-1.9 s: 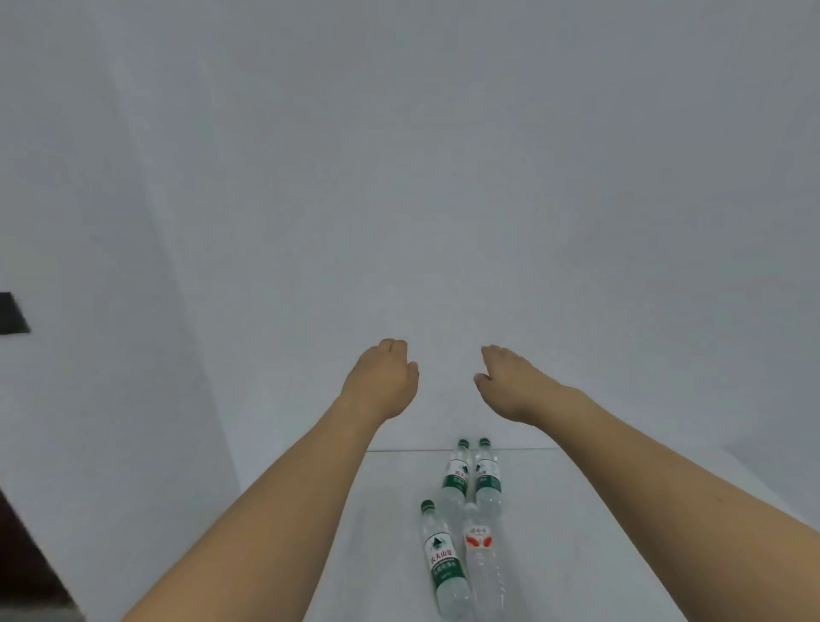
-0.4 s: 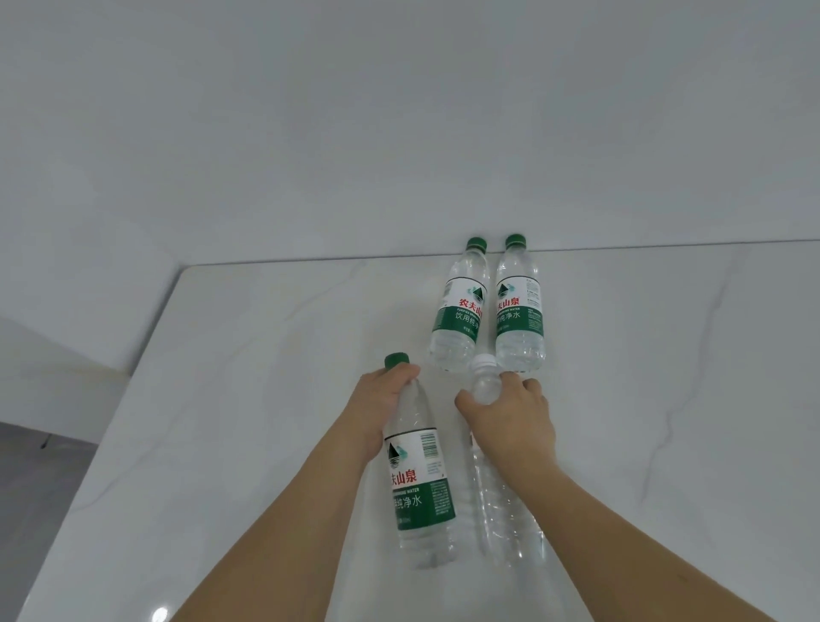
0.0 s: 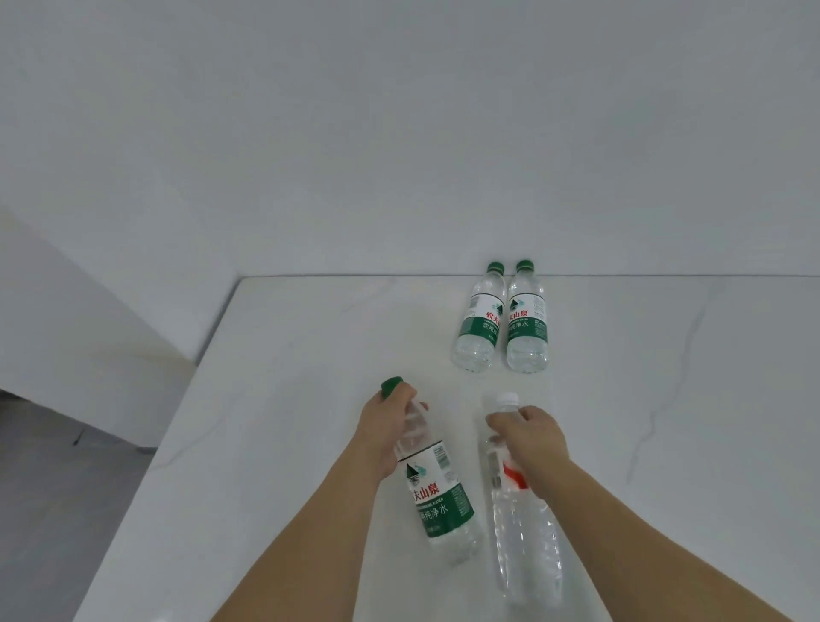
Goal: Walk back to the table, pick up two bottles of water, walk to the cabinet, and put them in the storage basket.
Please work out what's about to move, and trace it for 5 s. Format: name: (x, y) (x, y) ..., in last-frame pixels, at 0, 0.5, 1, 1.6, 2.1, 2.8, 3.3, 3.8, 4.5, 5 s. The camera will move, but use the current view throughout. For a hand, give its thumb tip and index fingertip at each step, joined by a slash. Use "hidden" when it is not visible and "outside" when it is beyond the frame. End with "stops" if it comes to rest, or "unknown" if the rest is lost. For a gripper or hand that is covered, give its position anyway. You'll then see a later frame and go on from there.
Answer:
green-label water bottle: (433, 477) (73, 383) hidden hidden hidden hidden hidden hidden hidden hidden
red-label water bottle with white cap: (523, 507) (524, 327) hidden hidden hidden hidden hidden hidden outside outside
left hand: (418, 395)/(418, 403) (74, 5)/outside unknown
right hand: (491, 414)/(502, 422) (511, 17)/(576, 56) unknown

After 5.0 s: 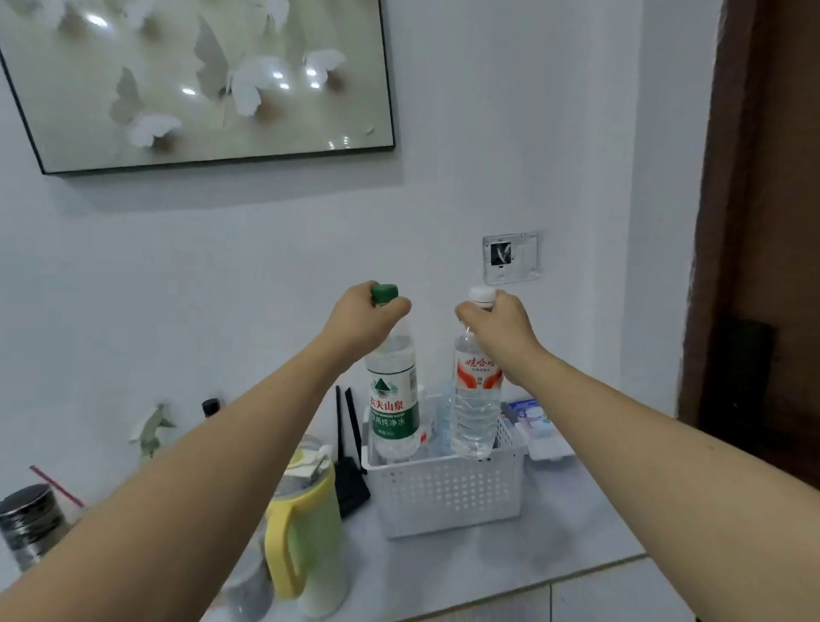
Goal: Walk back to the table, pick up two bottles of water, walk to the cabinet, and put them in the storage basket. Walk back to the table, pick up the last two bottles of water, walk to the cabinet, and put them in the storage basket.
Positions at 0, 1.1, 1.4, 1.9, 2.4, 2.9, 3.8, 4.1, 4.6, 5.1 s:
green-label water bottle: (392, 382) (393, 433) (392, 436) (391, 439) hidden hidden hidden hidden hidden hidden
red-label water bottle with white cap: (477, 380) (426, 443) (424, 446) (425, 448) (425, 448) hidden hidden hidden hidden hidden
left hand: (405, 302)/(391, 308) (396, 424)/(388, 411) (395, 427)/(386, 413) (408, 371)/(400, 364) (483, 347)/(475, 325) (746, 361)/(738, 332) unknown
right hand: (463, 311)/(470, 315) (408, 414)/(422, 416) (402, 414)/(418, 418) (435, 382)/(445, 376) (543, 357)/(559, 342) outside unknown

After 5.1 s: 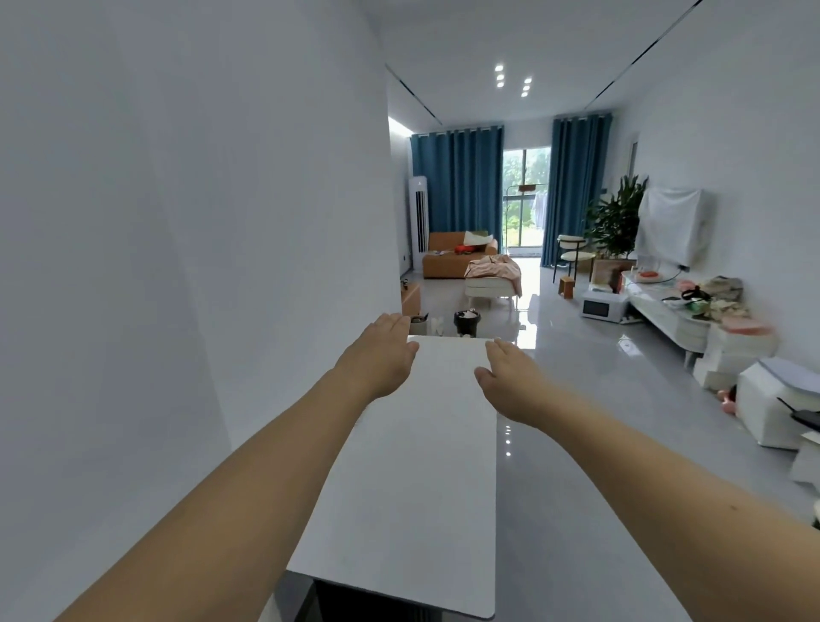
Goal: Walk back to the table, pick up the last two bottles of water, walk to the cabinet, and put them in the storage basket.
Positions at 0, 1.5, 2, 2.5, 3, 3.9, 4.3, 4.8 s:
green-label water bottle: hidden hidden (348, 392) (348, 392) (348, 392) (348, 392) (330, 407) (328, 407)
green-label water bottle: hidden hidden (353, 385) (353, 385) (353, 385) (353, 385) (346, 404) (345, 403)
left hand: (413, 339)/(404, 314) (514, 253)/(508, 247) (485, 250)/(477, 246) (417, 262)/(400, 257) (387, 283)/(367, 280) (335, 377)/(334, 380) (336, 407)/(321, 415) (335, 408)/(323, 415)
right hand: (480, 366)/(492, 340) (540, 254)/(543, 247) (512, 252)/(511, 251) (440, 258)/(430, 252) (407, 275)/(393, 269) (351, 369)/(350, 374) (320, 393)/(326, 400) (323, 392)/(328, 400)

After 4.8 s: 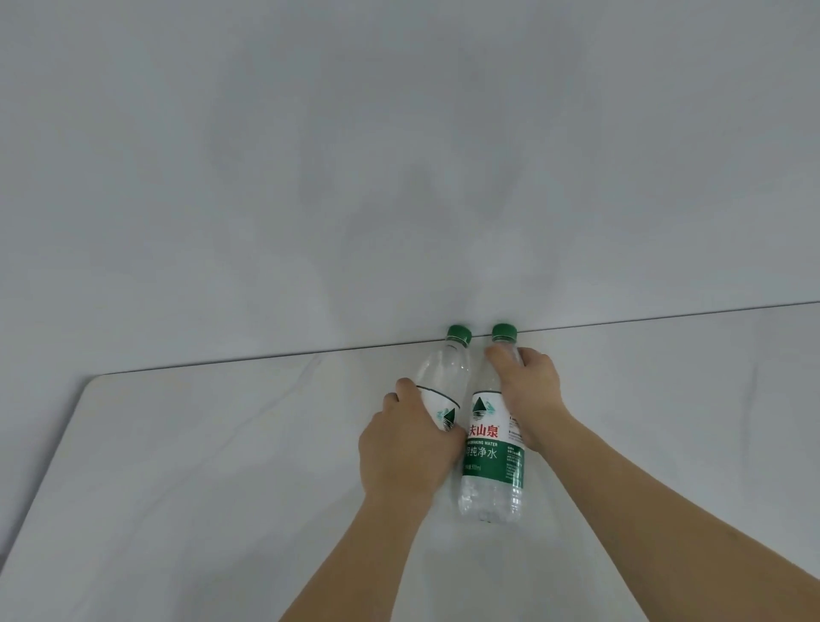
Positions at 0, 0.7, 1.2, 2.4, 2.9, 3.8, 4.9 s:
green-label water bottle: (495, 430) outside hidden hidden hidden hidden hidden
left hand: (454, 415)/(414, 397) outside/(252, 594) unknown
right hand: (484, 346)/(491, 367) outside unknown

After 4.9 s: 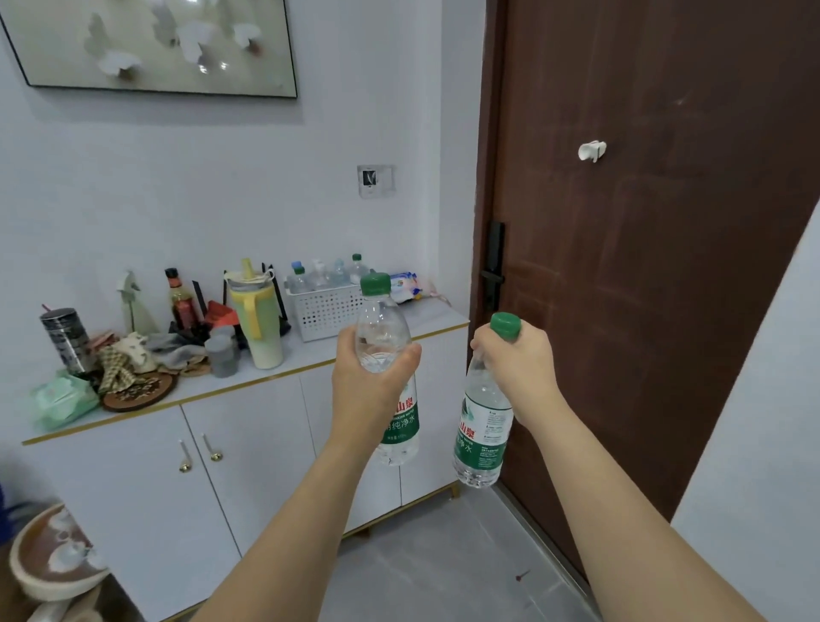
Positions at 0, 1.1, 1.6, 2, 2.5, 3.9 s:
green-label water bottle: (387, 372) (387, 264) (359, 245) (336, 227) (342, 234) (344, 286)
green-label water bottle: (487, 408) (442, 293) (410, 266) (381, 238) (363, 242) (363, 277)
left hand: (418, 343)/(387, 326) (406, 243)/(383, 237) (374, 230)/(356, 223) (344, 209)/(333, 210) (351, 216)/(337, 218) (348, 281)/(337, 266)
right hand: (481, 337)/(482, 344) (435, 253)/(436, 261) (405, 232)/(408, 240) (379, 208)/(380, 214) (357, 218)/(360, 222) (350, 264)/(359, 267)

